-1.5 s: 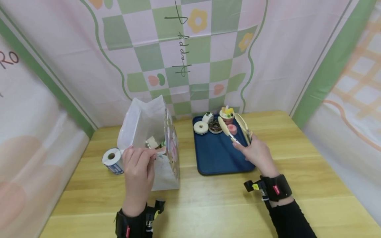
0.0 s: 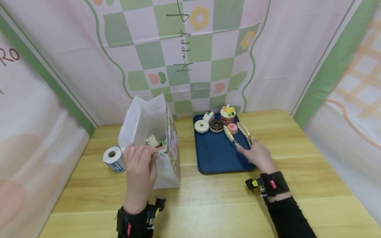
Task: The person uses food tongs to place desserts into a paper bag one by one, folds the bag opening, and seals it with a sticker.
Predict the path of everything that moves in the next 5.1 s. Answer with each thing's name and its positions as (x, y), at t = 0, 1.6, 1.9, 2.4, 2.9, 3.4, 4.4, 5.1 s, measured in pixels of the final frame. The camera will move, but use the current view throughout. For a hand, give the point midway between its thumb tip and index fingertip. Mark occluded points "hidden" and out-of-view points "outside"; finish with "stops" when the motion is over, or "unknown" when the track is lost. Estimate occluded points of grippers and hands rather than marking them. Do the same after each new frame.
cream-tipped food tongs: (241, 138) (242, 136) (243, 135) (243, 133) (242, 132) (240, 132) (237, 130) (233, 127)
small pink dessert: (232, 128) (234, 124) (234, 123) (234, 121) (233, 119) (230, 117) (223, 112) (219, 109)

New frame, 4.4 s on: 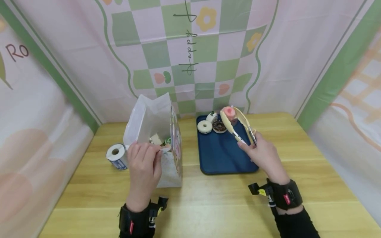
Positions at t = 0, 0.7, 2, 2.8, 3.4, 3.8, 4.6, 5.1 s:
cream-tipped food tongs: (240, 131) (238, 128) (226, 126) (199, 128) (185, 132) (180, 133) (209, 126) (224, 126)
small pink dessert: (228, 113) (224, 110) (207, 102) (174, 105) (157, 111) (152, 113) hidden hidden
right hand: (252, 140) (249, 142) (237, 139) (213, 144) (200, 146) (196, 145) (220, 138) (235, 142)

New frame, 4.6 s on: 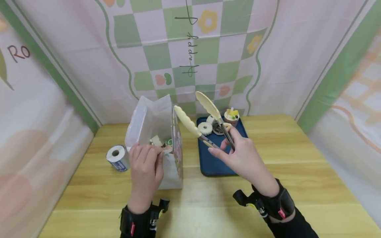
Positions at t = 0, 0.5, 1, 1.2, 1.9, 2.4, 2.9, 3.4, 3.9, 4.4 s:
cream-tipped food tongs: (210, 128) (225, 128) (230, 128) (231, 128) (231, 130) (231, 131) (231, 132) (230, 134) (231, 136) (231, 139)
right hand: (221, 140) (236, 144) (240, 143) (241, 142) (241, 141) (240, 140) (240, 141) (242, 141) (243, 144) (244, 145)

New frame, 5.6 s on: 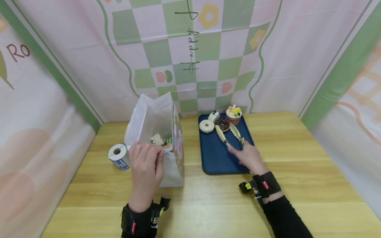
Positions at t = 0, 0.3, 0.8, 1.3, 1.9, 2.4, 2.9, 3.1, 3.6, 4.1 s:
cream-tipped food tongs: (232, 139) (233, 137) (232, 135) (231, 134) (231, 131) (230, 130) (229, 128) (228, 127) (222, 125) (217, 125)
chocolate sprinkle donut: (222, 124) (222, 122) (221, 119) (219, 116) (217, 111) (216, 108) (212, 105) (210, 104) (203, 101) (196, 99)
right hand: (244, 144) (244, 143) (244, 141) (241, 141) (240, 140) (240, 140) (238, 139) (237, 139) (233, 139) (229, 139)

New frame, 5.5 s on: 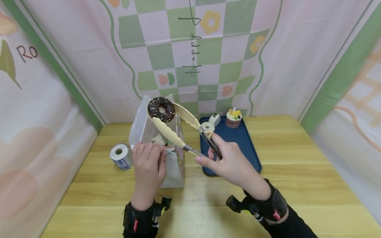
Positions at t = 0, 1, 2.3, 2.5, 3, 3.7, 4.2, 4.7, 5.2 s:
cream-tipped food tongs: (190, 135) (200, 131) (216, 128) (217, 129) (215, 133) (216, 135) (215, 137) stops
right hand: (208, 154) (214, 148) (226, 138) (228, 135) (226, 138) (227, 140) (227, 142) stops

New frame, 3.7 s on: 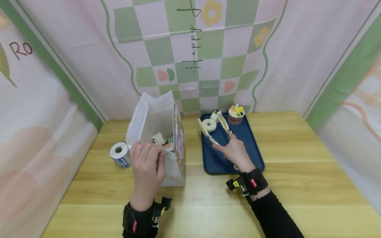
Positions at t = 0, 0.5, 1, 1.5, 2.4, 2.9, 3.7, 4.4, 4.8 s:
cream-tipped food tongs: (217, 133) (217, 135) (217, 136) (217, 136) (218, 132) (219, 129) (220, 125) (219, 126) (212, 128)
white donut: (208, 125) (208, 125) (208, 125) (209, 124) (206, 118) (207, 112) (204, 103) (199, 97) (187, 99)
right hand: (229, 138) (229, 140) (229, 142) (228, 143) (226, 140) (228, 139) (229, 137) (230, 141) (222, 144)

